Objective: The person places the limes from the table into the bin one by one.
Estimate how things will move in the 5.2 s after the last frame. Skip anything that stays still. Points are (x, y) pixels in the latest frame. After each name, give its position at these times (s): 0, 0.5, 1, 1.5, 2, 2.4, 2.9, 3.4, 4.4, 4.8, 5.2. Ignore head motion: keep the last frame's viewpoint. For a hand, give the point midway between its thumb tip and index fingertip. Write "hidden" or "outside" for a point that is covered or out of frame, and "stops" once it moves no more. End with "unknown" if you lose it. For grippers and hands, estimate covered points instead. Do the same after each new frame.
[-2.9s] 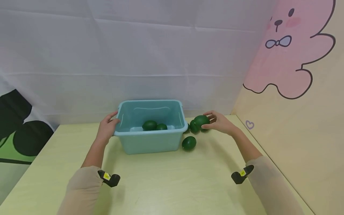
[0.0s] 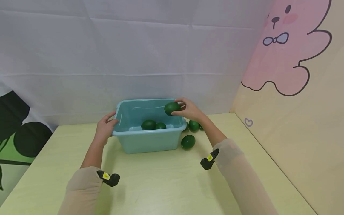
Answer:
green lime: (173, 109) (169, 126) stops
green lime: (188, 142) (188, 142) (188, 142) (188, 142) (188, 142) (188, 142) (188, 142) (191, 132) (195, 108) (191, 104) (186, 104)
right hand: (169, 107) (174, 106) (182, 112) (185, 125) (183, 136) (183, 139) (183, 139) (186, 131) (190, 107) (186, 103) (181, 102)

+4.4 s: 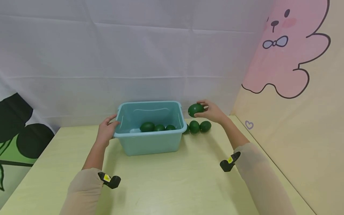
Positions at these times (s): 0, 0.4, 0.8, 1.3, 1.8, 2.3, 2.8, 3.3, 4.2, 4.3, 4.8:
green lime: (196, 110) (191, 106) (186, 106) (182, 106) (178, 107) hidden hidden hidden hidden hidden hidden
right hand: (191, 109) (186, 105) (182, 104) (177, 104) (173, 105) (173, 104) (185, 107) (198, 113) (202, 123) (202, 124) (198, 126)

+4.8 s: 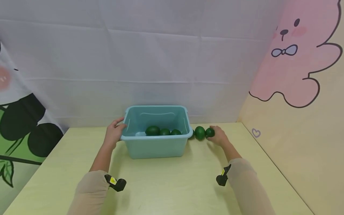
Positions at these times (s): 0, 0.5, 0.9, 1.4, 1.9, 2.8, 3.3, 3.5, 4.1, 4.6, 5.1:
green lime: (210, 133) (209, 134) (211, 133) (212, 134) (216, 131) (214, 120) (210, 113) (207, 111) (199, 108) (191, 107) (185, 109)
right hand: (204, 132) (203, 133) (205, 133) (208, 134) (212, 130) (211, 119) (207, 113) (205, 111) (195, 108) (187, 107) (181, 108)

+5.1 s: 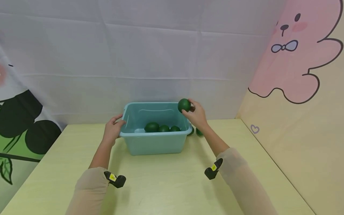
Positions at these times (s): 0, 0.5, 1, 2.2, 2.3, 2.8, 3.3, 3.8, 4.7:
green lime: (199, 131) (199, 131) (199, 131) (199, 131) (199, 131) (199, 128) (199, 128) (202, 129) (208, 122)
right hand: (180, 105) (178, 105) (184, 106) (200, 125) (200, 126) (196, 127) (196, 128) (199, 128) (205, 122)

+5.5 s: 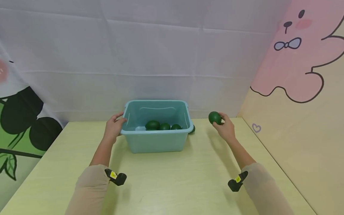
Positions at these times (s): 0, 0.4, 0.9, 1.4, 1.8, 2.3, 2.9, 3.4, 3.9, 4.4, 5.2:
green lime: (215, 118) (215, 116) (212, 111) (208, 108) (204, 107) (195, 107) (187, 108) (181, 109) (176, 110) hidden hidden
right hand: (211, 117) (211, 115) (208, 111) (204, 108) (200, 107) (192, 107) (184, 108) (178, 108) (173, 109) (176, 109) (192, 115)

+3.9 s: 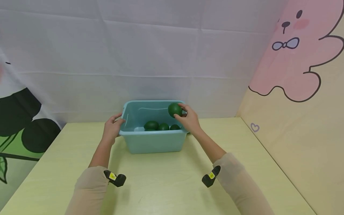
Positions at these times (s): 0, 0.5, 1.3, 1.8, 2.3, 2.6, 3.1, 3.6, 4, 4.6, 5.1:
green lime: (192, 130) (192, 130) (192, 130) (192, 130) (192, 130) (193, 129) (193, 129) (195, 124) (199, 121) (205, 114) (205, 109)
right hand: (172, 109) (176, 109) (191, 116) (188, 125) (182, 128) (185, 128) (187, 128) (192, 124) (197, 121) (203, 114) (202, 109)

